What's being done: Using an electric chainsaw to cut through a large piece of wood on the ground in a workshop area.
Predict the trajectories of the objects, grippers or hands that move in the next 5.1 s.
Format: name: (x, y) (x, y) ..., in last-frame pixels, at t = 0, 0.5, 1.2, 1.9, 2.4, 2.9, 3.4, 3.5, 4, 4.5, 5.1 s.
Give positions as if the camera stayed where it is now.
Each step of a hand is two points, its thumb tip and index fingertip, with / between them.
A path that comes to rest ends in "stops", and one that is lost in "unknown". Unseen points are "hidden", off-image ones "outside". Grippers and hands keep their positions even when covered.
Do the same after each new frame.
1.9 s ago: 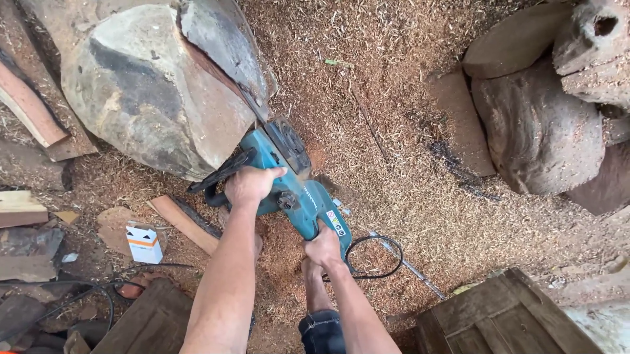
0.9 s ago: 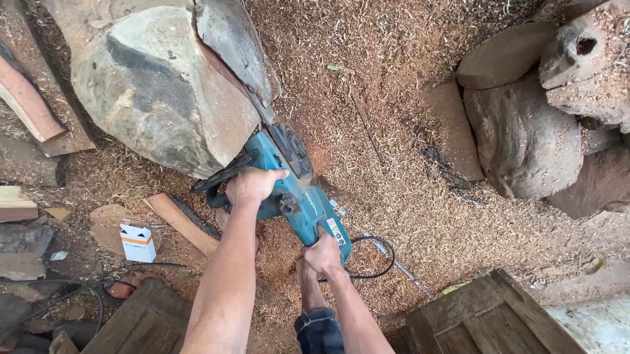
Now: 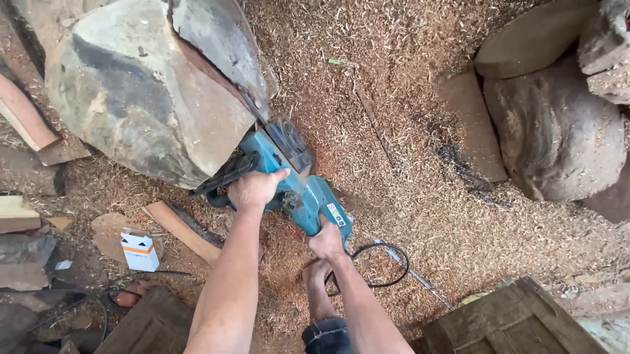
teal electric chainsaw: (292, 179) (301, 250) (255, 265) (264, 304) (263, 313) (236, 285) (228, 280) (237, 288) (249, 290) (265, 305) (293, 325)
left hand: (295, 172)/(259, 179) (281, 276)/(263, 266) (197, 279)/(211, 274) (208, 320)/(218, 321) (200, 327)/(213, 328) (182, 299)/(191, 308) (172, 289)/(190, 288) (179, 298)/(195, 301) (193, 298)/(208, 297) (210, 317)/(223, 320) (247, 341)/(252, 340)
right hand: (306, 239)/(309, 226) (310, 339)/(340, 306) outside outside outside outside outside outside outside outside outside

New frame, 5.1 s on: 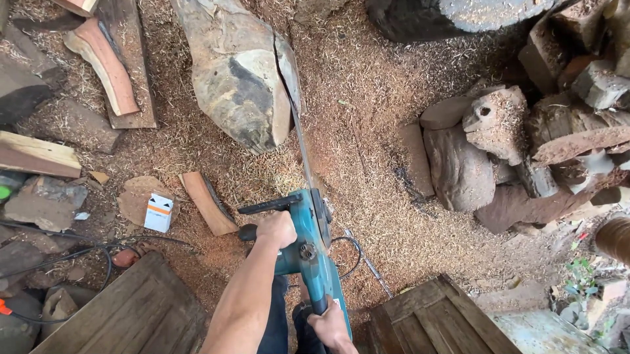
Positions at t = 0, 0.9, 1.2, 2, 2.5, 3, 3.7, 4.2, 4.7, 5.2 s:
teal electric chainsaw: (308, 232) (317, 253) (314, 240) (313, 240) (308, 220) (310, 234) (303, 214) (292, 185) (295, 204) (281, 168)
left hand: (286, 231)/(286, 235) (297, 253)/(294, 246) (291, 240)/(293, 241) (293, 240)/(296, 241) (287, 219)/(289, 218) (290, 234)/(291, 233) (279, 211)/(281, 213) (267, 180)/(270, 185) (268, 201)/(270, 209) (255, 167)/(256, 173)
right hand: (312, 318)/(314, 306) (320, 332)/(322, 316) (315, 312)/(319, 304) (319, 316)/(324, 310) (314, 296)/(318, 289) (315, 308)/(318, 301) (303, 293)/(307, 280) (293, 265)/(307, 260) (299, 302)/(309, 286) (282, 269)/(292, 258)

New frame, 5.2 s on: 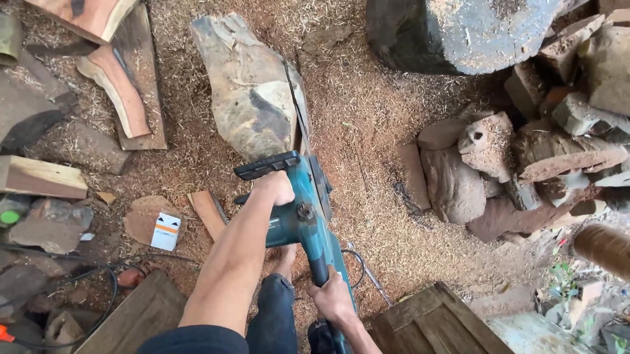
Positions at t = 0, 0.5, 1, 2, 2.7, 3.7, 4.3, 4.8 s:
teal electric chainsaw: (306, 197) (307, 200) (309, 206) (306, 198) (307, 194) (310, 206) (315, 207) (309, 189)
left hand: (283, 196)/(284, 201) (284, 198)/(286, 204) (284, 203)/(287, 208) (282, 195)/(284, 200) (283, 193)/(285, 198) (287, 203)/(288, 209) (313, 212)/(305, 214) (320, 183)/(292, 180)
right hand: (311, 290)/(318, 279) (313, 293)/(321, 281) (317, 302)/(323, 289) (311, 289)/(315, 282) (313, 287)/(316, 275) (312, 287)/(318, 282) (314, 266)/(322, 258) (306, 241)/(311, 235)

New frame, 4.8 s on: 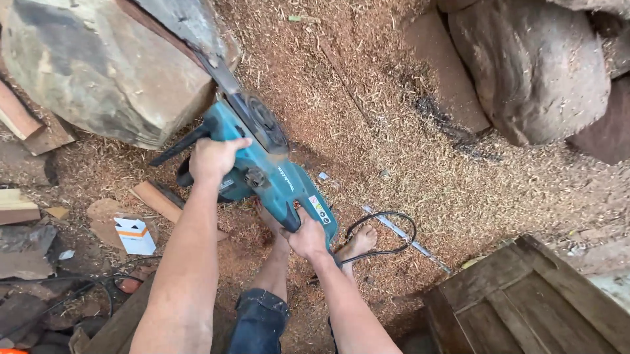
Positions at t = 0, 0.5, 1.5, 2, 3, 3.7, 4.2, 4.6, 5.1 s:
teal electric chainsaw: (258, 155) (256, 144) stops
left hand: (255, 143)/(219, 149) (250, 130)/(216, 136) (250, 130)/(217, 136) (249, 130)/(216, 137) (251, 129)/(222, 137) stops
right hand: (280, 232)/(290, 220) (282, 215)/(289, 203) (284, 218)/(290, 208) (281, 221)/(288, 210) (284, 218)/(289, 206) (283, 224)/(287, 211) (284, 211)/(290, 201) (288, 222)/(291, 212) (286, 226)/(290, 214)

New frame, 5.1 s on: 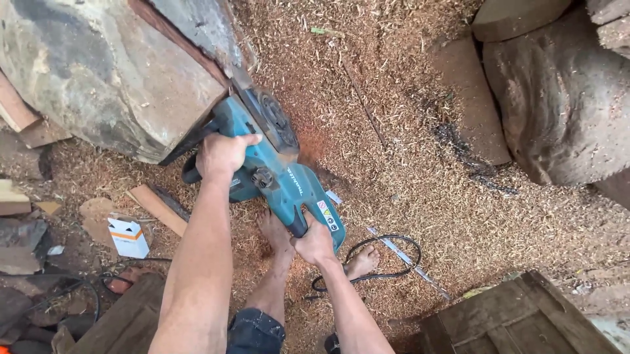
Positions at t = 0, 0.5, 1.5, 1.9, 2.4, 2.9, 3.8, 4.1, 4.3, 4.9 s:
teal electric chainsaw: (266, 155) (268, 152) (273, 161) (304, 263) (256, 241) (271, 264) (268, 275) (265, 267) (282, 279) (258, 271)
left hand: (260, 139)/(230, 144) (261, 136)/(230, 141) (267, 148)/(240, 154) (292, 275)/(276, 264) (217, 247)/(223, 251) (234, 267)/(242, 263) (228, 277)/(237, 275) (227, 273)/(235, 269) (244, 284)/(249, 275) (217, 276)/(224, 272)
right hand: (289, 243)/(295, 230) (292, 237)/(295, 223) (284, 242)/(301, 232) (315, 349)/(332, 338) outside outside outside outside outside outside

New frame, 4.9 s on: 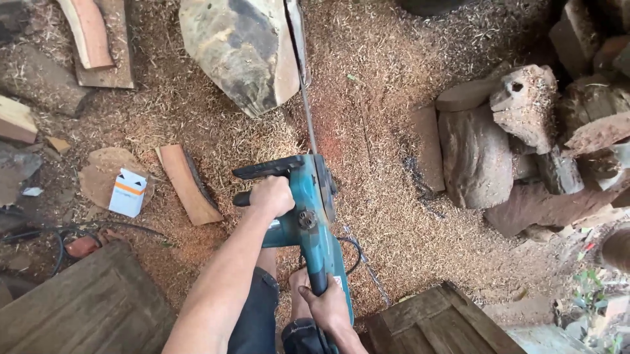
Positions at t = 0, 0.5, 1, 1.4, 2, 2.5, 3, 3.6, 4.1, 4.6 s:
teal electric chainsaw: (308, 202) (308, 188) (309, 185) (306, 179) (305, 170) (306, 182) (299, 139) (300, 150) (295, 125) (298, 145)
left hand: (281, 199)/(283, 200) (283, 185)/(283, 185) (281, 182)/(283, 184) (280, 175)/(282, 174) (279, 165)/(281, 166) (281, 178)/(282, 178) (271, 133)/(273, 137) (269, 145)/(271, 150) (265, 121)/(268, 127) (270, 138)/(270, 143)
right hand: (300, 284)/(313, 280) (304, 280)/(312, 275) (302, 279)/(312, 273) (302, 278)/(312, 270) (302, 268)/(309, 264) (301, 279)/(313, 273) (293, 249)/(308, 245) (295, 272)/(299, 259) (286, 250)/(301, 238) (293, 264)/(303, 251)

